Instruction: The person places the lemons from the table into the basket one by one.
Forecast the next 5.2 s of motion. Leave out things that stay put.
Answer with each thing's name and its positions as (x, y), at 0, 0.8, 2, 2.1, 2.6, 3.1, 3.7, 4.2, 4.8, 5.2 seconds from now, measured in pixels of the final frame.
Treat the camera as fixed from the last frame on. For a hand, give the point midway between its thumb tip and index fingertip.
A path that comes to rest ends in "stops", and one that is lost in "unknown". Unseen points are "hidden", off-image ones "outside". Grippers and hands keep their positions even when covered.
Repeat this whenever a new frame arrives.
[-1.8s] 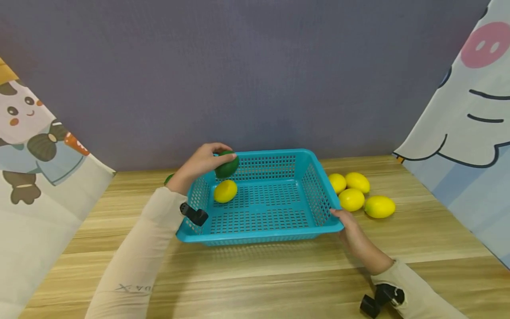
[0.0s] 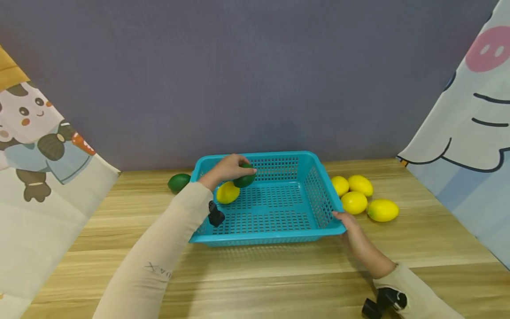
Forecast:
dark green lemon: (244, 175) (249, 185) (253, 195) (253, 195) (252, 197) stops
left hand: (255, 169) (262, 180) (266, 192) (266, 193) (265, 192) (264, 188) (257, 177) (239, 162) (217, 160) (202, 161)

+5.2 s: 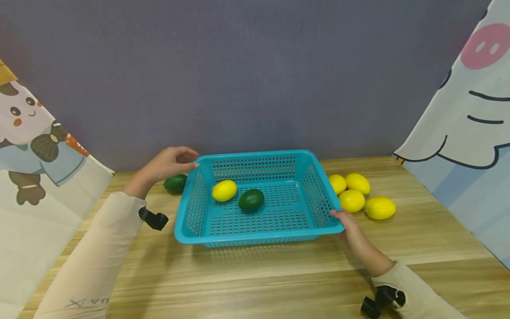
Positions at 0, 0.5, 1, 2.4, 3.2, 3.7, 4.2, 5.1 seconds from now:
left hand: (199, 161) (181, 164) (177, 168) (181, 176) (185, 181) (186, 182) (185, 181) (180, 179)

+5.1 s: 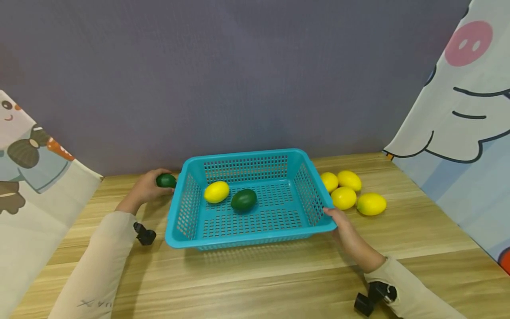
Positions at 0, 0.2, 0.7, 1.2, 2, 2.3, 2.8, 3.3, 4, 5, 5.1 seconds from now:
dark green lemon: (167, 181) (164, 180) (164, 174) (163, 168) (173, 159) (176, 158) (185, 155) (198, 152) (219, 157) (238, 163) (242, 166)
left hand: (171, 181) (170, 181) (170, 175) (169, 169) (181, 160) (185, 158) (194, 155) (207, 153) (228, 158) (247, 165) (252, 168)

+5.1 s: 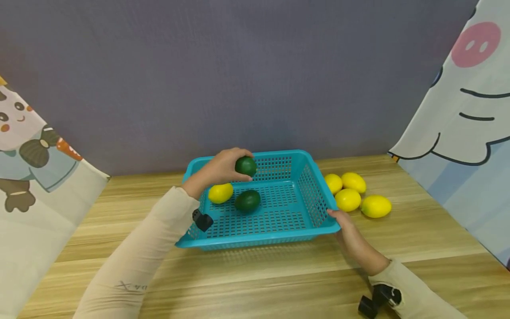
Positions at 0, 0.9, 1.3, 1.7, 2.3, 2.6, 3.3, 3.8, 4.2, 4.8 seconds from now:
dark green lemon: (245, 167) (264, 182) (270, 191) (276, 203) (277, 209) (278, 211) (277, 213) (275, 214) (270, 215) (270, 215)
left hand: (255, 169) (273, 185) (279, 195) (284, 208) (285, 216) (285, 219) (285, 221) (285, 219) (286, 209) (281, 187)

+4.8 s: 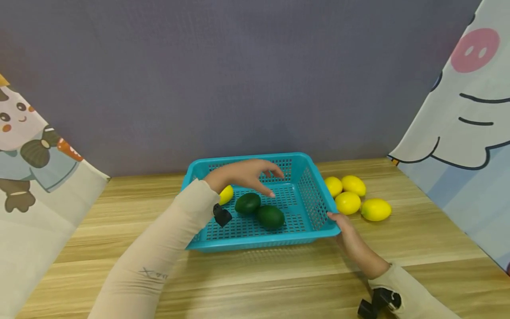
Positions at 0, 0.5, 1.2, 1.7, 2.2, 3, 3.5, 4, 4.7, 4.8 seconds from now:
left hand: (281, 189) (264, 176) (236, 172) (212, 172) (195, 176) (179, 184) (185, 191) (193, 202) stops

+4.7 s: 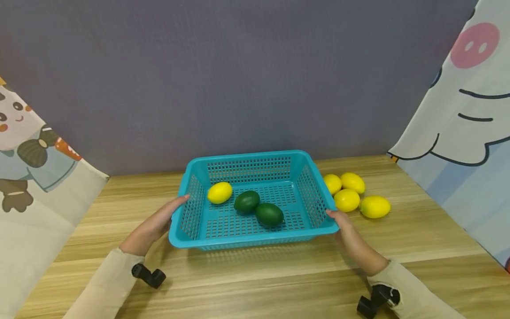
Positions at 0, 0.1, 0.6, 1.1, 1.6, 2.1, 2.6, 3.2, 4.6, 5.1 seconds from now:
right hand: (328, 209) (327, 209) (328, 209) (329, 206) (337, 197) (356, 191) (369, 185) (376, 186) (372, 205) (372, 205)

